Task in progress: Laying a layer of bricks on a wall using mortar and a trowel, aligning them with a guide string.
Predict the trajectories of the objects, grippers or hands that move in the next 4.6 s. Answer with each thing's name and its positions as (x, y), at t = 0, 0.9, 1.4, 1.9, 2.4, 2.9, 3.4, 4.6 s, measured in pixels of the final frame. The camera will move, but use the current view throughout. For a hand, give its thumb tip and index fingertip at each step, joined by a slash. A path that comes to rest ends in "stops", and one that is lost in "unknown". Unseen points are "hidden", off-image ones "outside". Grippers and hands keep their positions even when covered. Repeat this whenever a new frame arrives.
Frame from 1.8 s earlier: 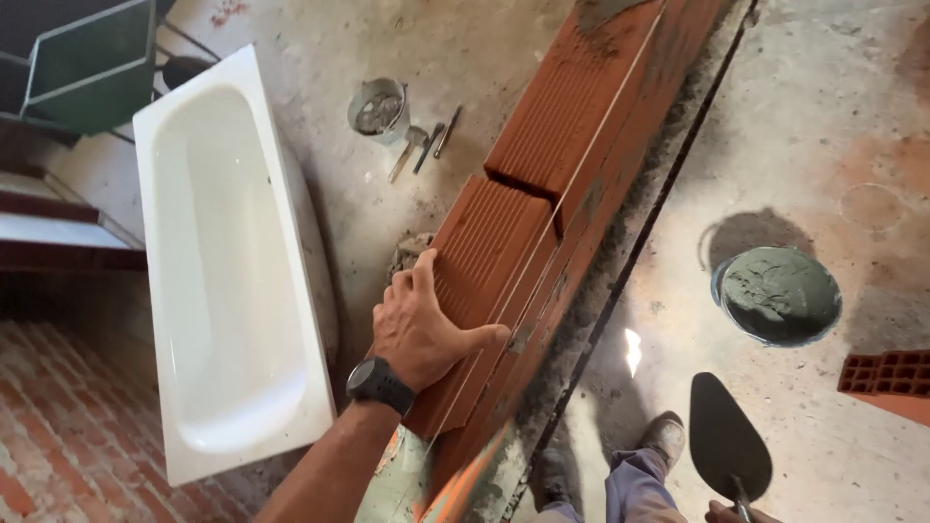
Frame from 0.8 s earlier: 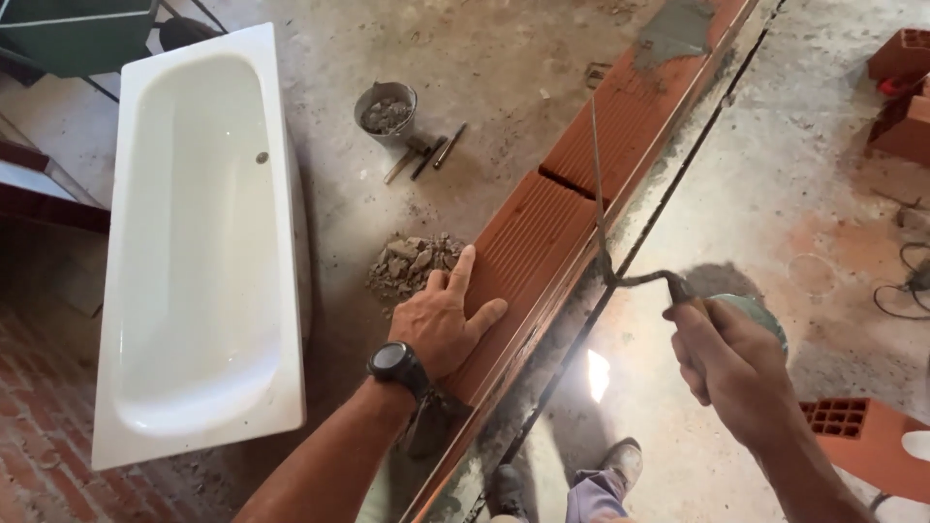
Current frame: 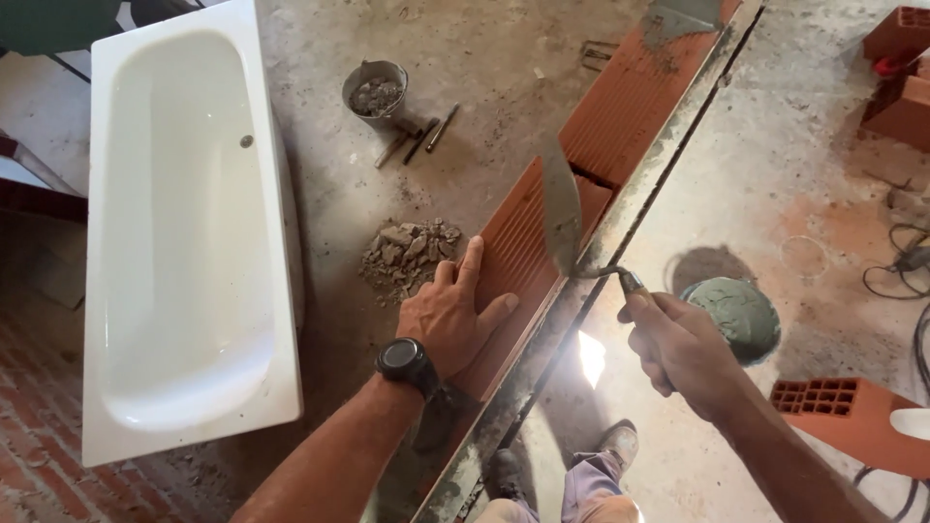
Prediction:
steel trowel with wooden handle: (562, 215) (569, 202) (633, 178) (545, 432) (545, 372) (604, 274) (687, 212) (656, 155)
right hand: (643, 302)/(624, 317) (624, 292)/(616, 323) (655, 311)/(645, 314) (550, 464)/(545, 476) (555, 385)/(537, 402) (615, 295)/(604, 310) (721, 281)/(714, 296) (714, 224)/(715, 239)

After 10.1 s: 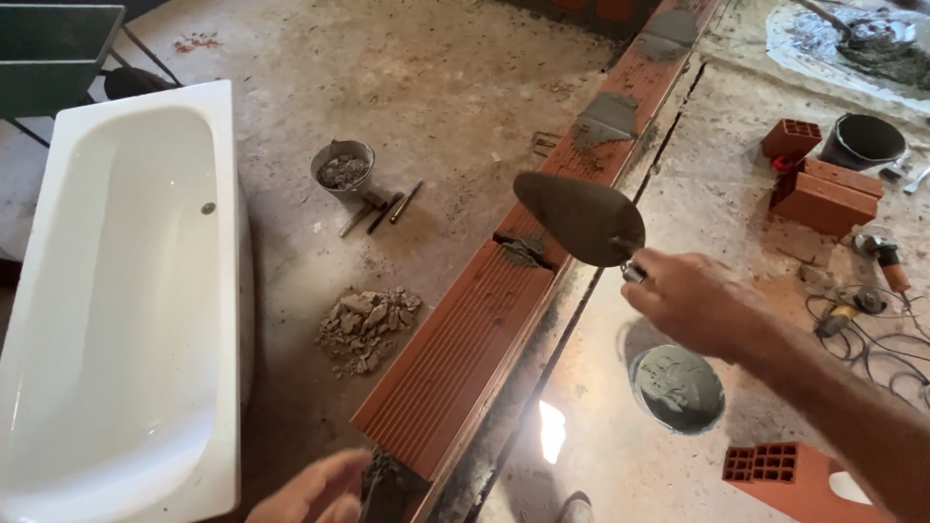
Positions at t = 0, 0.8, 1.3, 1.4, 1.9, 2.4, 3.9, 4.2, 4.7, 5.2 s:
steel trowel with wooden handle: (586, 219) (550, 236) (479, 272) (480, 294) (479, 290) (484, 249) (480, 297) (638, 304) (556, 328) (490, 444)
ribbed orange clay brick: (456, 356) (471, 350) (471, 352) (471, 354) (471, 341) (480, 335) (471, 352) stops
left hand: (364, 491)/(367, 454) (448, 415)/(422, 321) (447, 411)/(422, 326) (449, 410)/(425, 327) (444, 411)/(427, 324) (461, 410)/(430, 328) (452, 409)/(430, 327) (455, 417)/(431, 326) (457, 413)/(435, 322) (462, 419)/(439, 325)
right hand: (624, 287)/(624, 273) (624, 310)/(635, 344) (545, 353)/(559, 378) (538, 360)/(553, 386) (547, 362)/(561, 390) (551, 337)/(555, 362) (542, 363)/(555, 382) (595, 381)/(584, 399) (533, 413)/(531, 411) outside

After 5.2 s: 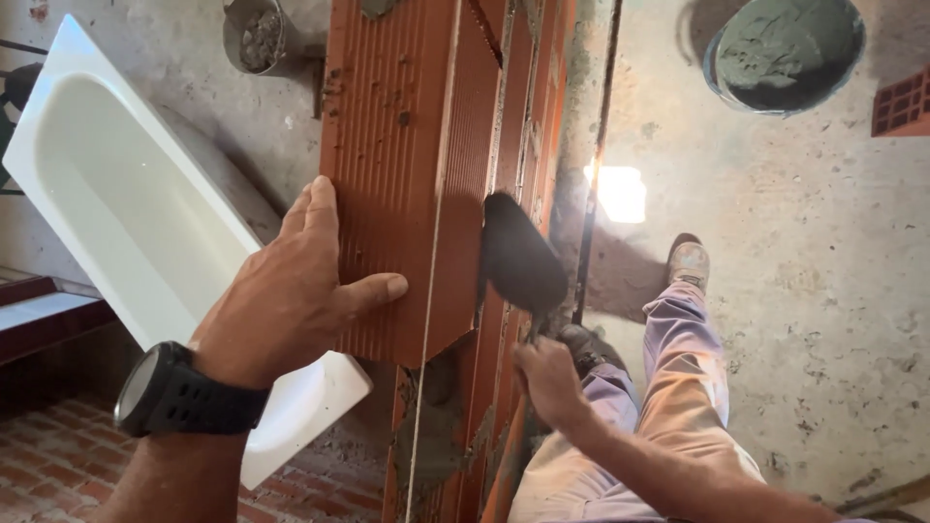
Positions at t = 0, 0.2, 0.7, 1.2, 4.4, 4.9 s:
steel trowel with wooden handle: (523, 259) (515, 308) (565, 255) outside hidden hidden
black mortar bucket: (785, 52) (785, 52) (785, 52) (785, 52) (792, 36) (786, 7)
left hand: (404, 284)/(318, 179) (402, 284)/(319, 181) (401, 280)/(314, 177) (407, 277)/(322, 183) (734, 74)/(724, 89) (696, 85)/(678, 100)
right hand: (523, 355)/(518, 386) (510, 401)/(521, 433) (568, 336)/(573, 370) (488, 15)/(566, 58) unknown

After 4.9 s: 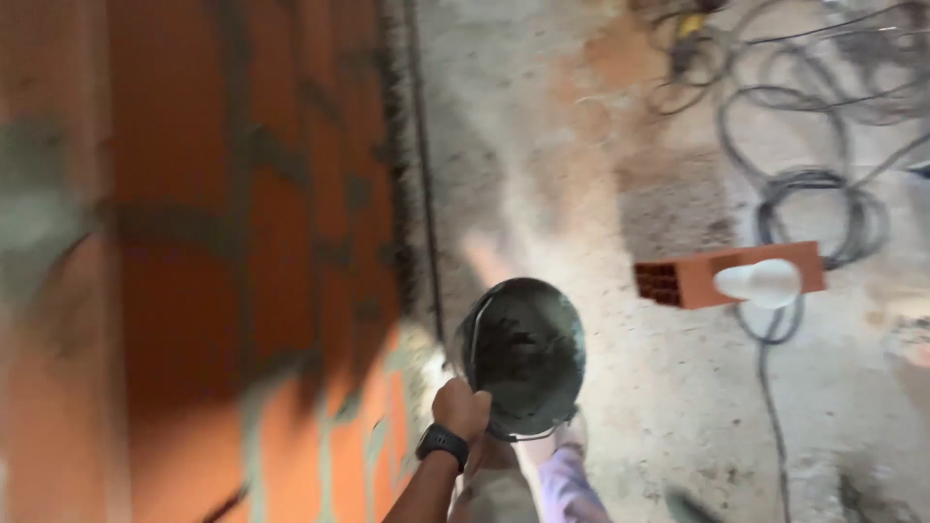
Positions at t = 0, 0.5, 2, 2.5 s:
steel trowel with wooden handle: hidden (574, 450) outside outside
black mortar bucket: (523, 357) outside outside outside
left hand: (479, 399)/(470, 404) outside outside outside

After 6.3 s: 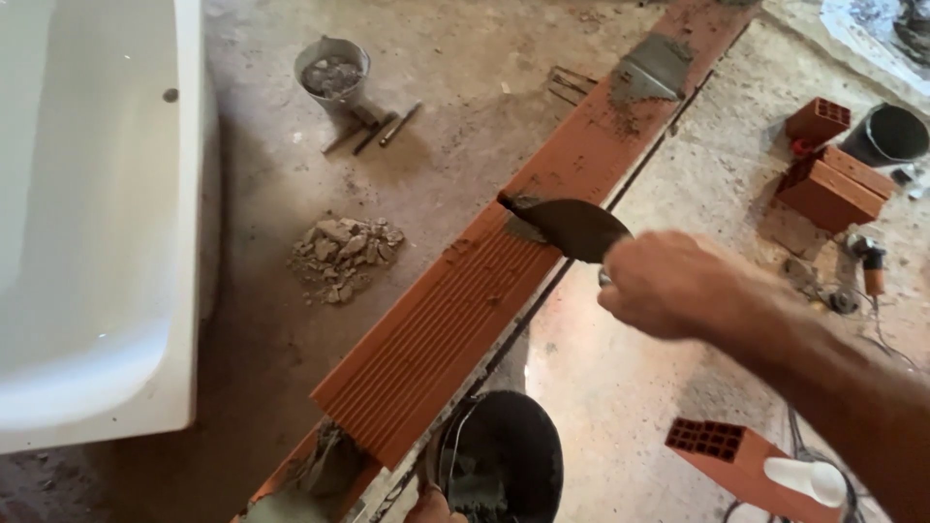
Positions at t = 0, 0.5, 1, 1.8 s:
steel trowel with wooden handle: (575, 230) (560, 227) (592, 463) (527, 508)
black mortar bucket: hidden (498, 470) (502, 481) (536, 482)
right hand: (610, 302)/(640, 315) (616, 274)/(636, 302) outside outside

